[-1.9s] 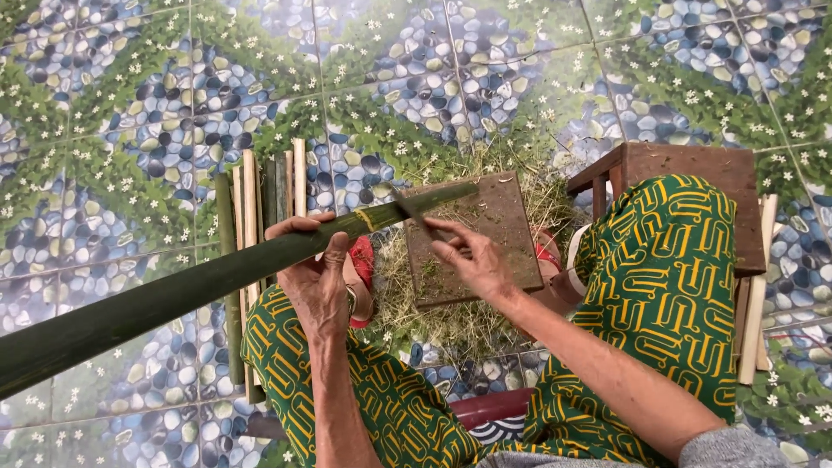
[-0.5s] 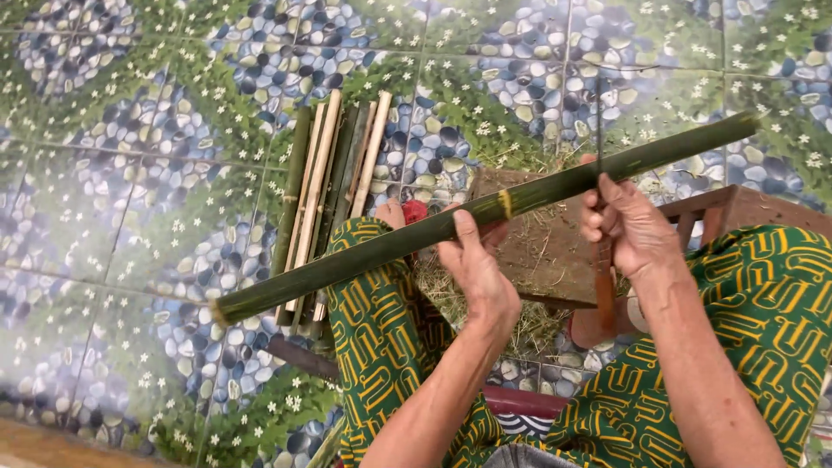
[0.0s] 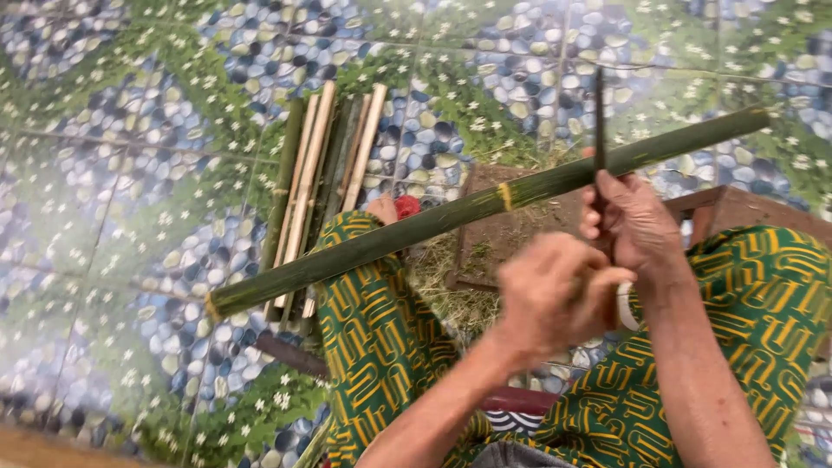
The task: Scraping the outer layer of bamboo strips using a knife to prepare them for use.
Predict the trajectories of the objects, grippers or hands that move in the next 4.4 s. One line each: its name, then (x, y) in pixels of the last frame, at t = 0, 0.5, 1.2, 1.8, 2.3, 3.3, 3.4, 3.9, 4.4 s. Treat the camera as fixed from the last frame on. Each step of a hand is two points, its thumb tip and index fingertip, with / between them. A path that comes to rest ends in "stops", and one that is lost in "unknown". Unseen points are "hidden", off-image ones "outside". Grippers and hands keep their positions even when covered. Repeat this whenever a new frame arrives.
long green bamboo strip: (484, 204) (472, 215) (392, 236) (385, 239) (385, 236) (382, 239) (383, 240) (382, 239) (412, 228)
knife with wooden handle: (601, 189) (586, 222) (560, 258) (551, 264) (563, 255) (551, 269) (552, 270) (571, 261) (566, 255)
left hand: (614, 261)/(592, 258) (503, 232)/(480, 194) (488, 209)/(470, 185) (485, 217)/(471, 187) (487, 216)/(471, 190) (473, 225)/(473, 194) (473, 226)/(474, 194) (474, 224)/(475, 192) (532, 223)/(511, 235)
right hand: (602, 175)/(593, 158) (584, 194)/(586, 184) (548, 214)/(539, 193) (537, 221)/(524, 218) (551, 211)/(537, 209) (538, 230)/(528, 208) (539, 230)/(528, 208) (555, 214)/(546, 199) (561, 209)/(557, 195)

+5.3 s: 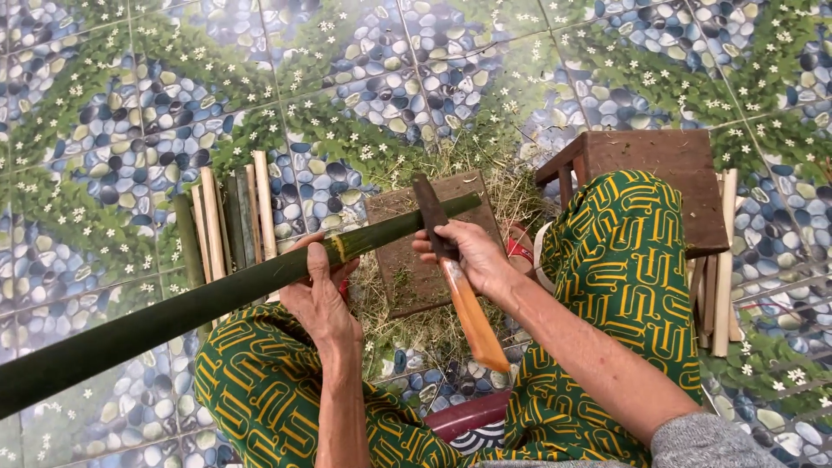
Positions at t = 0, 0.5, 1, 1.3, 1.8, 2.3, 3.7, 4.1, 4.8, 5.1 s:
long green bamboo strip: (266, 277) (256, 284) (262, 283) (258, 291) (258, 294) (260, 294) (255, 298) (248, 296) (247, 298) (245, 291)
knife with wooden handle: (451, 264) (449, 273) (430, 237) (430, 239) (420, 253) (407, 261) (430, 242) (432, 237) (434, 232) (430, 228)
left hand: (312, 242)/(315, 235) (315, 243)/(305, 232) (348, 245)/(325, 242) (351, 246)/(325, 240) (358, 249)/(332, 243) (359, 251)/(332, 245) (351, 251)/(326, 245) (344, 254)/(320, 245) stops
right hand: (439, 228)/(437, 228) (425, 246)/(431, 230) (437, 253)/(426, 223) (441, 250)/(433, 248) (437, 258)/(419, 245) (431, 274)/(410, 245) (437, 248)/(428, 257) (444, 246)/(437, 256) (444, 242)/(437, 239) (439, 231)/(431, 242)

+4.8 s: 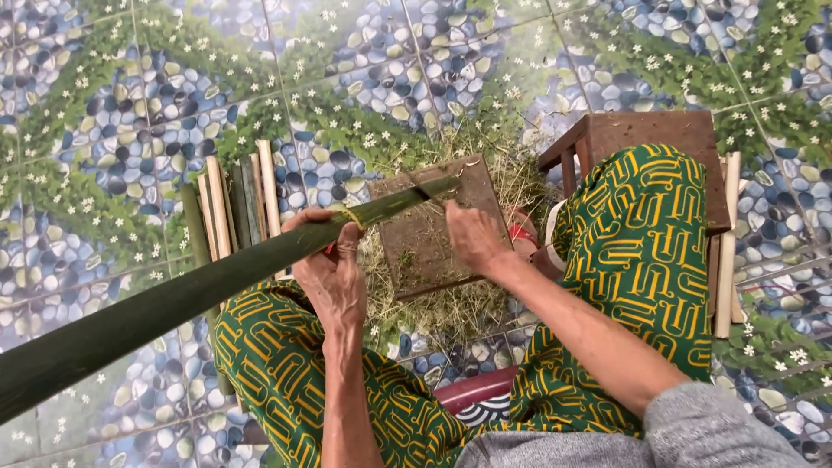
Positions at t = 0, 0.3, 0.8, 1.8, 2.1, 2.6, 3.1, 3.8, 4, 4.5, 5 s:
knife with wooden handle: (442, 208) (438, 203) (445, 201) (431, 213) (426, 221) (442, 210) (417, 223) (432, 216) (424, 218) (431, 212) (430, 205)
right hand: (452, 217)/(445, 216) (447, 205)/(439, 217) (465, 209)/(457, 208) (449, 223)/(435, 226) (442, 229)/(431, 228) (448, 211)/(449, 244) (438, 228)/(428, 221) (449, 222)/(441, 224) (445, 221)/(439, 226) (445, 217)/(439, 213) (434, 203)/(429, 216)

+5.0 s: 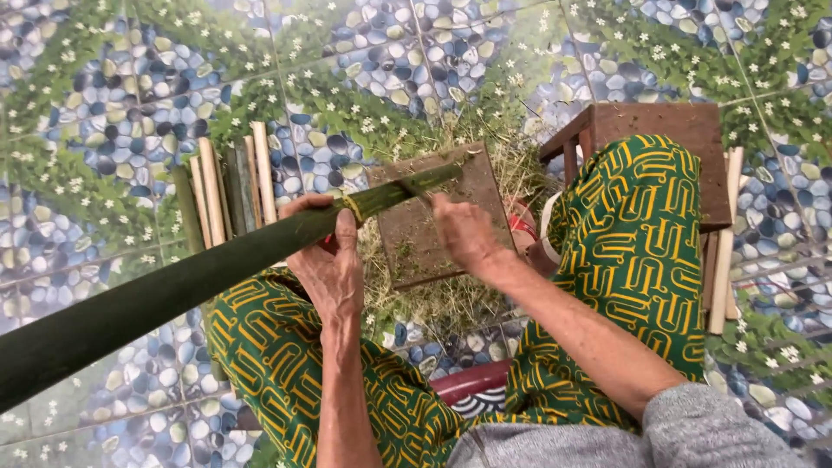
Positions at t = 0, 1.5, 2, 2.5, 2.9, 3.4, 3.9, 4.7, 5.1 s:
long green bamboo strip: (260, 248) (264, 258) (270, 261) (260, 248) (247, 249) (241, 254) (235, 252) (225, 258) (233, 256)
knife with wooden handle: (429, 202) (452, 196) (461, 200) (477, 222) (484, 229) (474, 231) (453, 236) (473, 225) (463, 225)
left hand: (346, 211)/(327, 203) (349, 220)/(331, 210) (351, 220)/(333, 213) (334, 215)/(315, 207) (312, 216)/(293, 211) (301, 217)/(281, 217) (301, 215)/(282, 209) (304, 221)/(296, 215) (304, 218)/(293, 212)
right hand: (433, 200)/(427, 213) (458, 202)/(456, 209) (469, 211)/(469, 220) (453, 210)/(454, 205) (474, 206)/(477, 207) (459, 204)/(461, 213) (434, 208)/(438, 211) (466, 199)/(467, 205) (449, 196)/(450, 204)

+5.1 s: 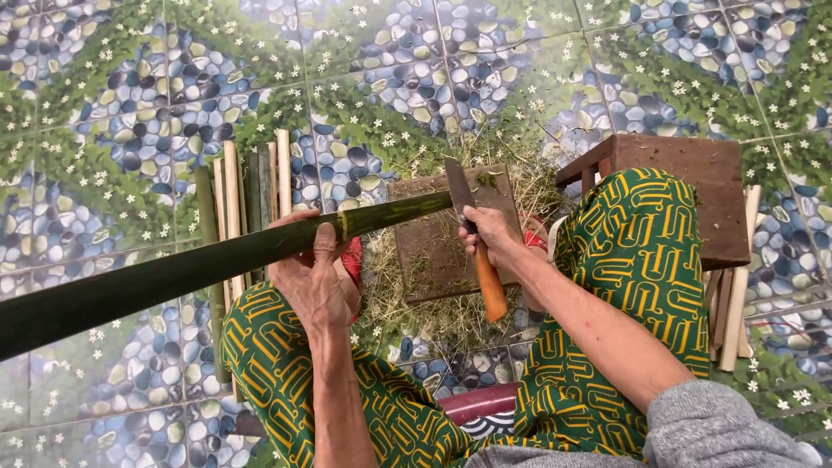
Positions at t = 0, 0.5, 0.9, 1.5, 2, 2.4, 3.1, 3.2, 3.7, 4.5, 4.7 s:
knife with wooden handle: (474, 237) (448, 244) (444, 244) (439, 251) (443, 253) (436, 256) (446, 250) (447, 247) (443, 256) (454, 252) (490, 241)
left hand: (326, 217)/(314, 211) (325, 215)/(314, 208) (333, 216)/(319, 209) (348, 214)/(332, 200) (355, 214)/(335, 204) (352, 213)/(332, 205) (353, 213)/(330, 206) (353, 215)/(330, 208) (356, 214)/(333, 207) (345, 218)/(326, 207) (328, 219)/(307, 209)
right hand: (462, 206)/(462, 215) (432, 209)/(435, 221) (427, 212)/(427, 227) (421, 217)/(425, 232) (425, 215)/(428, 230) (418, 223)/(424, 237) (426, 216)/(430, 231) (429, 215)/(432, 230) (423, 217)/(429, 234) (433, 221)/(438, 233) (479, 213)/(480, 222)

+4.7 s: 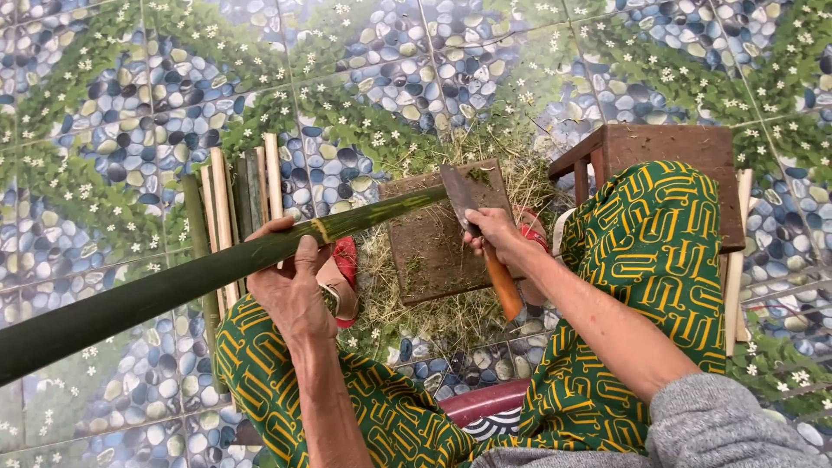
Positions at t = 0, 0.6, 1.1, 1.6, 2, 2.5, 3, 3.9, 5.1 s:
long green bamboo strip: (241, 259) (236, 260) (233, 261) (228, 258) (229, 265) (231, 269) (223, 259) (184, 269) (176, 271)
knife with wooden handle: (480, 239) (473, 243) (474, 242) (466, 250) (474, 239) (468, 244) (458, 248) (440, 248) (431, 250)
left hand: (310, 229)/(288, 219) (303, 229)/(281, 222) (294, 232)/(271, 225) (287, 231)/(265, 225) (294, 229)/(273, 223) (296, 229)/(278, 220) (285, 226)/(267, 221) (304, 229)/(285, 220) (233, 242)/(255, 250)
right hand: (467, 211)/(468, 220) (465, 216)/(465, 223) (462, 211)/(461, 221) (455, 221)/(455, 230) (464, 213)/(467, 214) (457, 215)/(463, 191) (440, 220)/(441, 196) (420, 229)/(412, 194) (424, 234)/(415, 200)

